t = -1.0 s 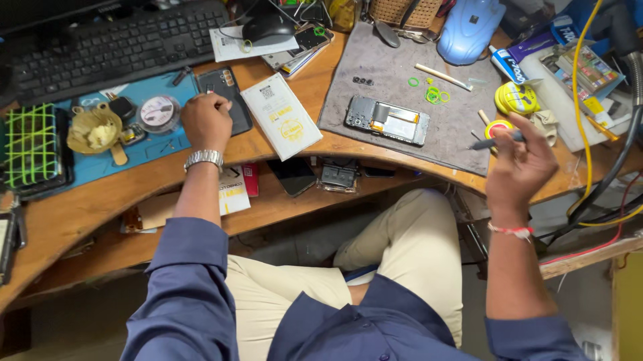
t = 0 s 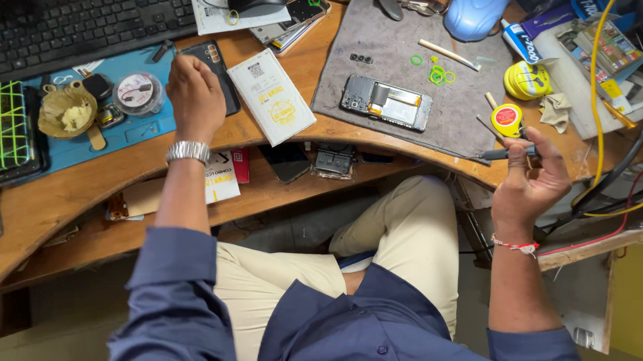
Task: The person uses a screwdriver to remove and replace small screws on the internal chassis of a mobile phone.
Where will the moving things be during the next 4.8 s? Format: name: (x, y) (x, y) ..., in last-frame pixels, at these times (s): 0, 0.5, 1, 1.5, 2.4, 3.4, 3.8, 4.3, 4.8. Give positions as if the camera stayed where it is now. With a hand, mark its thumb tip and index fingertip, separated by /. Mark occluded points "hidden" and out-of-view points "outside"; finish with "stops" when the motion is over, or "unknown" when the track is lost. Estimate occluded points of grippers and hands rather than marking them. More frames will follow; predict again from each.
small gray precision screwdriver: (499, 154) (458, 162) (418, 195) (393, 216) (388, 212) (384, 194) (383, 192) (371, 84) (369, 85)
left hand: (205, 69)/(198, 71) (206, 79)/(215, 92) (371, 209)/(372, 214) (366, 234)/(359, 233) (370, 229)/(366, 228) (372, 206)/(368, 203) (376, 201)/(370, 198) (380, 125)/(360, 96) (380, 128)/(358, 97)
right hand: (513, 141)/(525, 134) (469, 155)/(478, 141) (430, 189)/(435, 174) (407, 209)/(410, 192) (393, 207)/(393, 193) (394, 187)/(392, 184) (394, 185)/(381, 179) (381, 66)/(366, 63) (379, 73)/(363, 68)

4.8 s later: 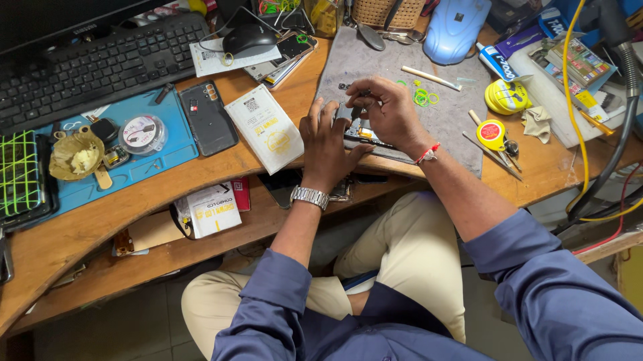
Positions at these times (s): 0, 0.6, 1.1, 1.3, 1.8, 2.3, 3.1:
small gray precision screwdriver: (357, 110) (352, 115) (356, 114) (372, 118) (348, 117) (356, 113) (350, 112)
left hand: (372, 149)/(348, 121) (391, 180)/(367, 154) (417, 325)/(415, 279) (388, 332)/(386, 287) (215, 166)/(195, 156) (211, 125)/(207, 123) (246, 102)/(243, 105)
right hand: (365, 98)/(350, 94) (355, 109)/(339, 91) (357, 106)/(346, 89) (374, 97)/(358, 80) (353, 109)/(338, 92) (352, 102)/(347, 86) (349, 103)/(338, 88)

